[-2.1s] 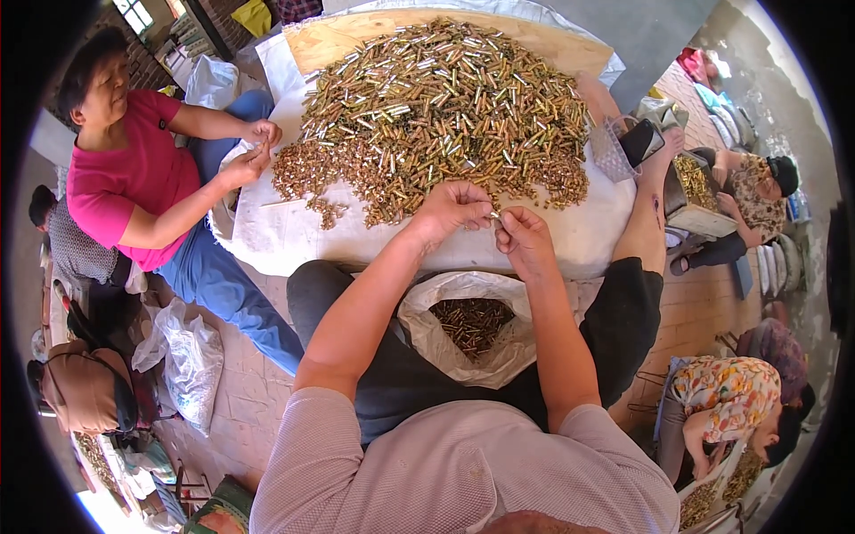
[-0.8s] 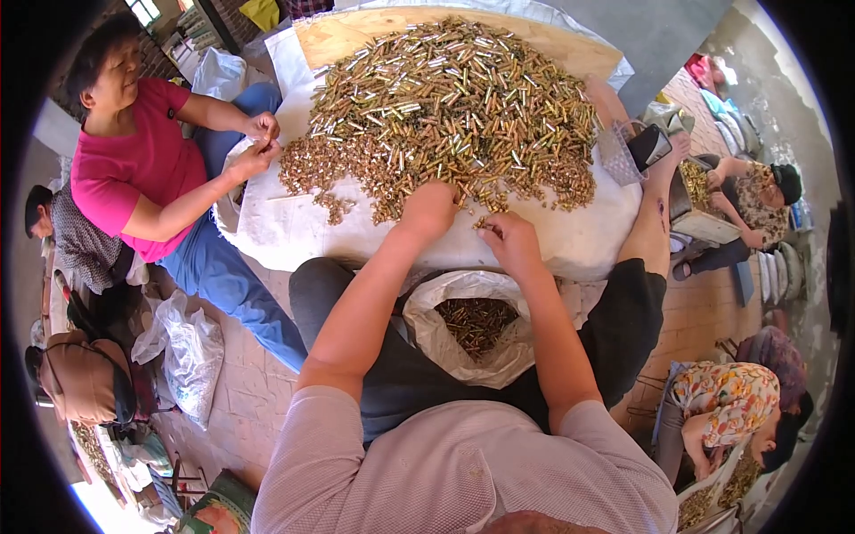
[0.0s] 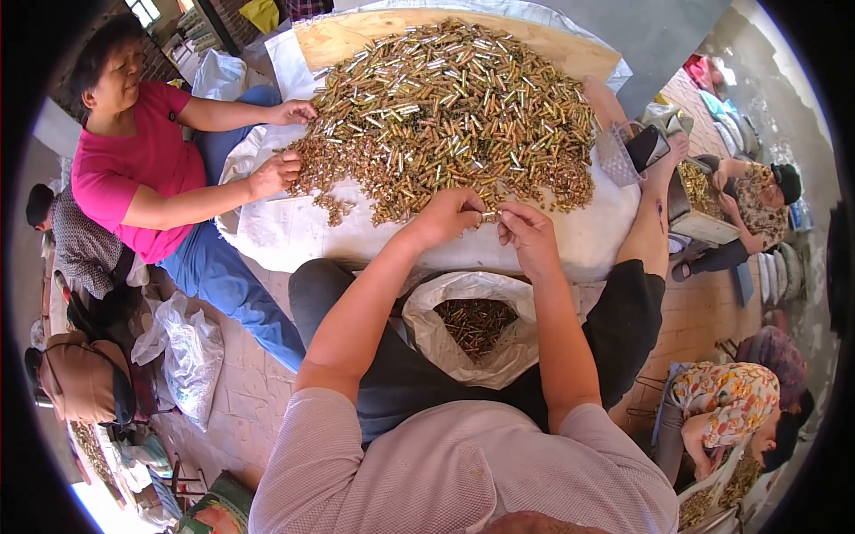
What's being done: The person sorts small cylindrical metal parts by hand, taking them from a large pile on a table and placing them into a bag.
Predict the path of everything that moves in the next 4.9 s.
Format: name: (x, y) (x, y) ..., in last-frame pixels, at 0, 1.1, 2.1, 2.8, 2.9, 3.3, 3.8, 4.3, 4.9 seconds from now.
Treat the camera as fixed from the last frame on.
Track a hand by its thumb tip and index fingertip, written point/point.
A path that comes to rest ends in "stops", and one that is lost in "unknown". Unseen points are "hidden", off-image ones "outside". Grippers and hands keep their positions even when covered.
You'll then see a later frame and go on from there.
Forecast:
small brass-colored metal cylinder: (489, 216) (494, 209) (506, 219) hidden hidden hidden hidden hidden hidden
left hand: (479, 218)/(481, 212) (490, 203)/(491, 196) (498, 211)/(497, 206) (470, 190)/(469, 189) (454, 190)/(453, 190) (450, 208)/(446, 204) (445, 209)/(445, 209) (475, 219)/(475, 215) (489, 218)/(492, 214)
right hand: (505, 217)/(499, 211) (512, 215)/(509, 212) (516, 217)/(512, 215) (503, 231)/(500, 230) (490, 241)/(486, 241) (484, 235)/(483, 228) (492, 233)/(493, 225) (508, 214)/(504, 212) (515, 217)/(510, 210)

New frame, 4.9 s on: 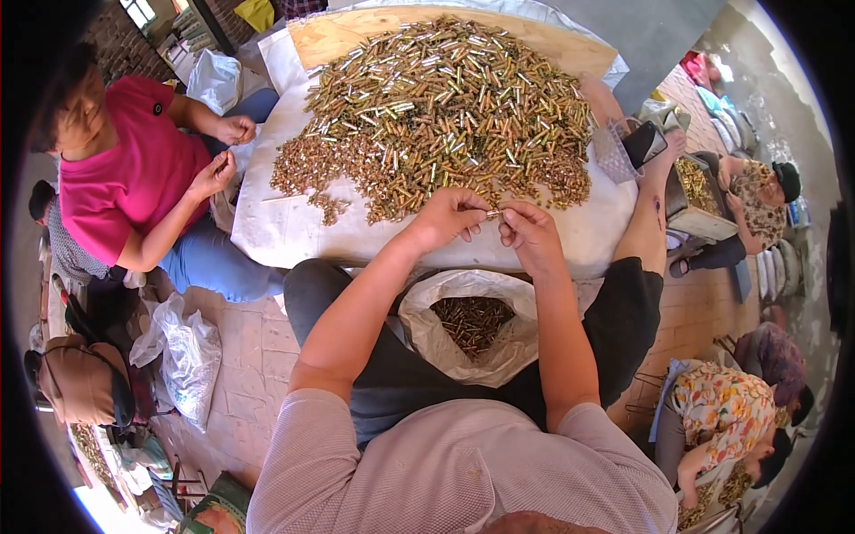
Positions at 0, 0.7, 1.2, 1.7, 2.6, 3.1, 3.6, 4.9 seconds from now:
small brass-colored metal cylinder: hidden hidden hidden hidden (484, 214) (486, 216) (499, 225) hidden
left hand: (484, 216)/(487, 212) (488, 217)/(492, 213) (494, 221)/(497, 219) (400, 203)/(400, 198) (475, 220)/(478, 217) (478, 219)/(480, 215) (491, 224)/(493, 222) (459, 206)/(464, 201)
right hand: (510, 214)/(505, 207) (514, 212)/(507, 212) (512, 217)/(509, 220) (473, 239)/(475, 237) (498, 213)/(492, 209) (499, 214)/(494, 212) (506, 221)/(504, 219) (486, 220)/(483, 215)

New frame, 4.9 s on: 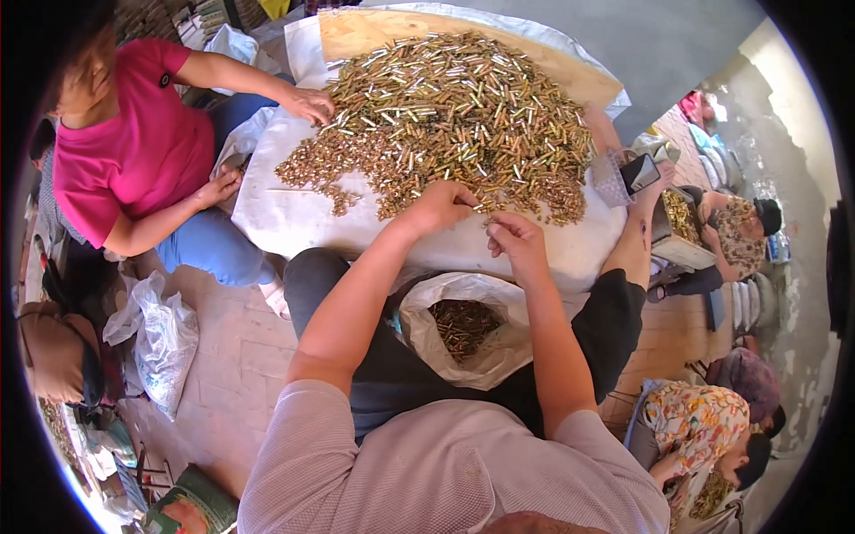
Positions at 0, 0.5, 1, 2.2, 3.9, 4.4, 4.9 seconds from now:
small brass-colored metal cylinder: (478, 208) (515, 224) (519, 227) (522, 237) hidden hidden hidden
left hand: (469, 212)/(474, 208) (506, 225)/(511, 223) (511, 226)/(516, 224) (515, 233)/(518, 229) (430, 206)/(429, 202) (483, 218)/(484, 217) (490, 211)/(496, 201)
right hand: (493, 227)/(490, 223) (533, 228)/(528, 222) (536, 229)/(532, 228) (531, 236)/(530, 235) (493, 242)/(494, 240) (511, 226)/(506, 228) (512, 228)/(506, 231)

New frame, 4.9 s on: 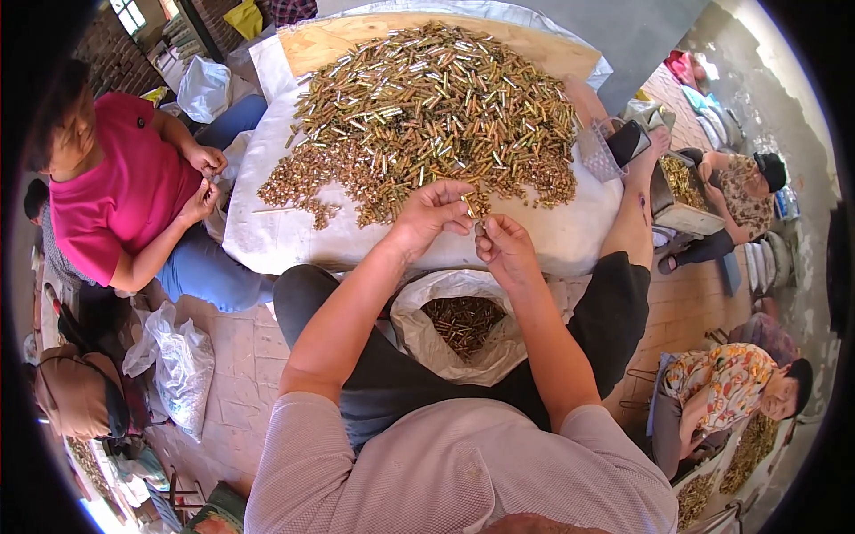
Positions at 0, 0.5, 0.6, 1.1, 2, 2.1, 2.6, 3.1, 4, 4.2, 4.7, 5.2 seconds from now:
small brass-colored metal cylinder: (468, 206) (478, 221) (480, 223) (482, 227) (465, 282) hidden hidden hidden hidden hidden hidden hidden
small brass-colored metal cylinder: hidden hidden hidden hidden hidden hidden (428, 206) (447, 208) (469, 218) (478, 225) hidden hidden
left hand: (465, 204)/(471, 193) (471, 211)/(470, 208) (472, 214)/(471, 211) (475, 217)/(473, 217) (384, 198)/(384, 195) (385, 203)/(386, 200) (424, 195)/(426, 190) (440, 199)/(442, 198) (462, 207)/(461, 210) (470, 211)/(470, 214) (393, 207)/(392, 207) (393, 213)/(394, 212)
right hand: (492, 218)/(487, 222) (493, 218)/(487, 222) (493, 218)/(488, 222) (493, 218)/(489, 222) (476, 264)/(480, 266) (475, 249)/(475, 246) (482, 225)/(483, 215) (484, 225)/(489, 223) (480, 219)/(477, 215) (485, 218)/(481, 215) (476, 257)/(477, 259) (494, 220)/(495, 214)

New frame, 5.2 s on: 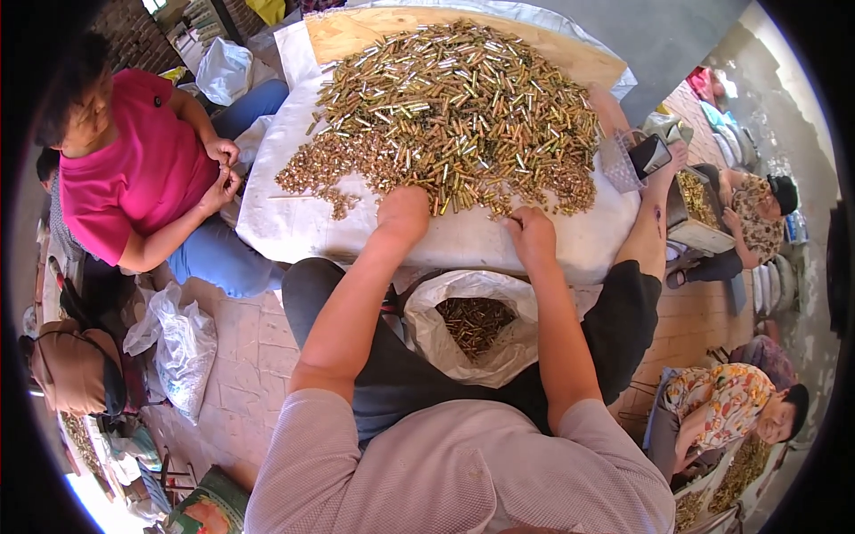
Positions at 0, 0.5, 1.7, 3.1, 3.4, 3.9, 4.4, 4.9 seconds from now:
small brass-colored metal cylinder: hidden hidden hidden hidden hidden (476, 201) (486, 219) (492, 222)
left hand: (412, 208)/(413, 208) (422, 204)/(422, 201) (480, 210)/(481, 209) (418, 205)/(422, 203) (434, 205)/(435, 196) (474, 202)/(478, 192) (479, 205)/(476, 202) (487, 213)/(482, 210)
right hand: (512, 223)/(514, 216) (512, 226)/(514, 225) (498, 219)/(496, 218) (497, 224)/(497, 217) (504, 226)/(504, 222) (498, 218)/(493, 215) stops

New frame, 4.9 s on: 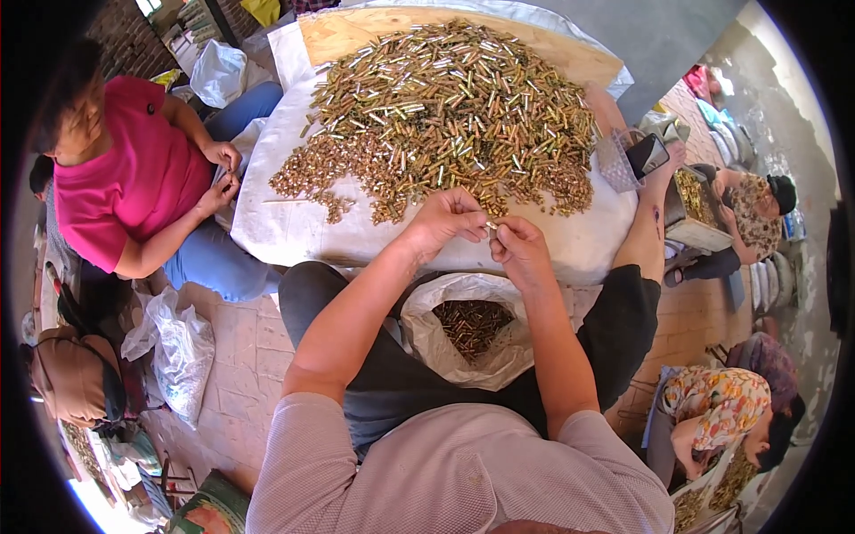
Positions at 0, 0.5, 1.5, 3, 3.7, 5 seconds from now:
small brass-colored metal cylinder: (490, 226) (480, 263) hidden hidden hidden hidden
left hand: (485, 216)/(480, 213) (452, 196)/(450, 190) (424, 207)/(425, 201) (480, 216)/(478, 215) (492, 226)/(493, 227) (465, 206)/(467, 194)
right hand: (500, 224)/(496, 221) (502, 251)/(501, 251) (509, 224)/(507, 218) (498, 221)/(496, 216) (511, 228)/(504, 226) (492, 224)/(492, 218)

